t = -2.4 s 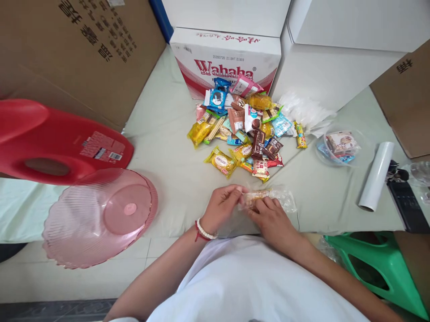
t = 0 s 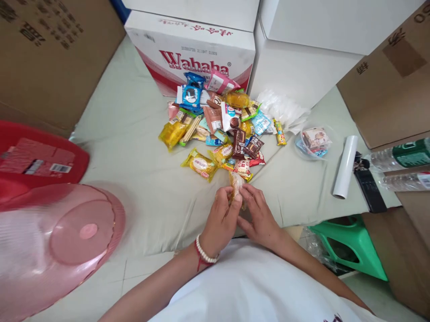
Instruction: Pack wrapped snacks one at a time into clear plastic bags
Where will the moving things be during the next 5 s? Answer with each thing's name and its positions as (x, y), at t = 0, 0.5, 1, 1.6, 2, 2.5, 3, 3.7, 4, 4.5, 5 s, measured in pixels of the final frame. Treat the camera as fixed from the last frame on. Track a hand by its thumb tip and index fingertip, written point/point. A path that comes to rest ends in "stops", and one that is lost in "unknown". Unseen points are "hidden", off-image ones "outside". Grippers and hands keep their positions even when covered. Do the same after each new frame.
yellow snack bundled in clear plastic: (236, 186) (338, 139) (322, 144) (323, 149) stops
clear plastic bag: hidden hidden hidden hidden (278, 123) (240, 178) (261, 185) (249, 205) (223, 203) (233, 211) (233, 211)
left hand: (236, 194)/(236, 193) (191, 213)/(191, 209) (165, 222)/(155, 234) (165, 233)/(167, 235) (173, 235)/(170, 233) (249, 185)/(239, 171) (259, 194)/(262, 195) (218, 175)/(213, 182) (211, 176)/(207, 186) (208, 177)/(221, 185) (220, 188)/(221, 194)
right hand: (237, 214)/(237, 189) (357, 139)/(351, 130) (346, 138)/(345, 134) (288, 130)/(292, 126) (293, 124)/(297, 127) (263, 184)/(266, 188) (273, 184)/(271, 188) (281, 179)/(283, 183) (236, 215)/(237, 186) (250, 183)/(250, 184) (260, 188)/(261, 192)

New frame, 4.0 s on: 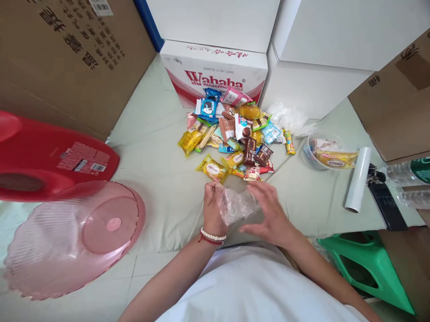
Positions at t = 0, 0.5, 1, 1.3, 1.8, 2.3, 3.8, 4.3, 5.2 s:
yellow wrapped cake snack: (213, 168) (213, 168) (213, 168) (213, 168) (213, 168) (213, 168) (217, 152) (255, 190) (231, 202)
clear plastic bag: (237, 206) (247, 212) (245, 214) (242, 219) (233, 223) (235, 220) (221, 216) stops
left hand: (224, 181)/(219, 190) (222, 182)/(232, 190) (231, 193)/(231, 199) (217, 203)/(221, 208) (208, 226)/(206, 216) (225, 238)/(231, 220) (220, 211)/(218, 196) (207, 214)/(208, 194) (197, 227)/(194, 209)
right hand: (245, 220)/(247, 192) (260, 189)/(260, 191) (269, 195)/(269, 200) (274, 191)/(274, 197) (253, 208)/(252, 211) (269, 179)/(266, 178) (217, 168)/(212, 143) (258, 202)/(254, 180) (235, 209)/(228, 196)

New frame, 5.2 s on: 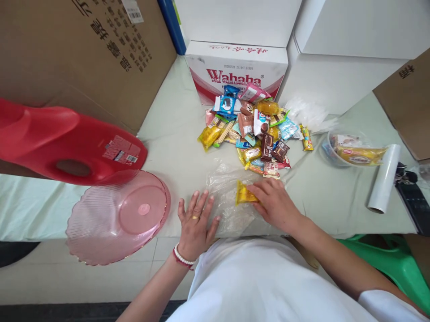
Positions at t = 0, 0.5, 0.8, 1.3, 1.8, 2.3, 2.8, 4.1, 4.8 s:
clear plastic bag: (239, 202) (244, 203) (243, 192) (235, 187) (232, 184) (239, 188) (245, 192) (255, 192) (247, 191)
left hand: (217, 214)/(216, 197) (211, 235)/(219, 235) (211, 199)/(210, 202) (214, 188)/(213, 191) (238, 208)/(249, 195) (242, 201)/(248, 193) (231, 203)/(239, 201) (249, 195)/(254, 190) (242, 194)/(238, 182)
right hand: (253, 199)/(246, 187) (279, 231)/(274, 227) (281, 196)/(277, 199) (254, 197)/(246, 195) (248, 192)/(240, 194) (242, 172)/(241, 173) (258, 207)/(249, 212) (269, 195)/(269, 195) (255, 187)/(250, 182)

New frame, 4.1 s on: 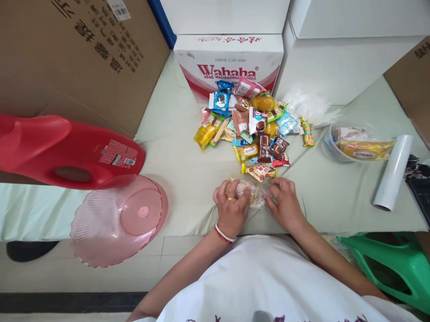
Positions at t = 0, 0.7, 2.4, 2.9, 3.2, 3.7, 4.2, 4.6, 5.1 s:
yellow wrapped cake snack: (247, 191) (239, 193) (362, 120) stops
clear plastic bag: (253, 193) (243, 192) (363, 119) stops
clear plastic bag: hidden hidden hidden hidden hidden (302, 174) (267, 187) (263, 185) (255, 186)
left hand: (247, 196)/(251, 191) (239, 195)/(234, 184) unknown
right hand: (267, 195)/(268, 195) (251, 189)/(247, 183) (348, 150)/(350, 149) (345, 122)/(344, 121) (334, 125)/(331, 125) (306, 170)/(309, 169) (272, 183)/(272, 185) (272, 189)/(272, 190) (269, 186)/(268, 187)

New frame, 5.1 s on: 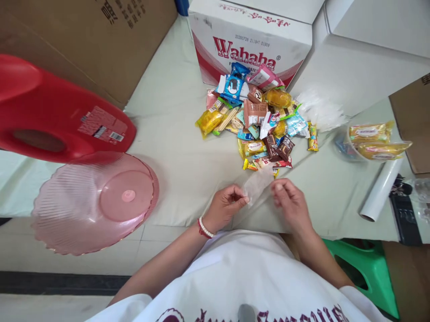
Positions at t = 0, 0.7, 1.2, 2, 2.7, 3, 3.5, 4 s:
clear plastic bag: (258, 183) (260, 183) (263, 183) (263, 200) (264, 201) (260, 204) (251, 208) (254, 210)
left hand: (251, 199)/(244, 202) (258, 204)/(253, 207) (263, 197)/(254, 200) (258, 201)/(255, 188) (261, 193)/(256, 198) (242, 185)/(239, 191) (238, 181)/(238, 187) (249, 188)/(255, 187)
right hand: (273, 185)/(270, 186) (258, 195)/(258, 198) (261, 200)/(261, 200) (282, 207)/(274, 199) (274, 205)/(265, 191) (283, 200)/(281, 198) (276, 201)/(274, 194) (277, 226)/(250, 191)

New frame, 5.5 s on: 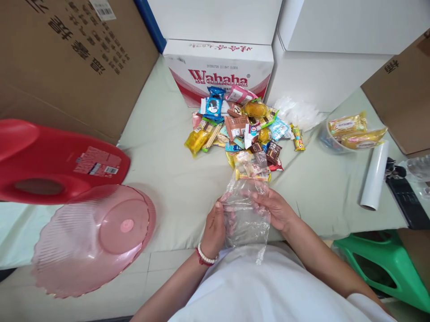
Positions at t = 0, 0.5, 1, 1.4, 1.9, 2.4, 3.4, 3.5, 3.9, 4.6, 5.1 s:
clear plastic bag: (247, 207) (257, 201) (266, 192) (268, 194) (271, 197) (286, 207) (284, 216) (285, 218) (270, 207) (260, 208) (266, 211)
left hand: (219, 201)/(230, 194) (225, 194)/(231, 197) (242, 205)/(242, 211) (251, 212)/(247, 216) (260, 220)/(250, 205) (255, 210)/(247, 204) (259, 220)/(265, 223) (260, 215)/(264, 214) (260, 207)/(250, 182) (231, 201)/(237, 194) (233, 218)/(245, 193)
right hand: (253, 194)/(251, 184) (267, 187)/(270, 188) (279, 178)/(281, 179) (284, 179)/(289, 168) (262, 219)/(255, 208) (264, 214)/(265, 204) (300, 208)/(305, 195) (294, 204)/(297, 189) (278, 192)/(274, 179) (277, 188)/(276, 184) (297, 178)/(296, 176)

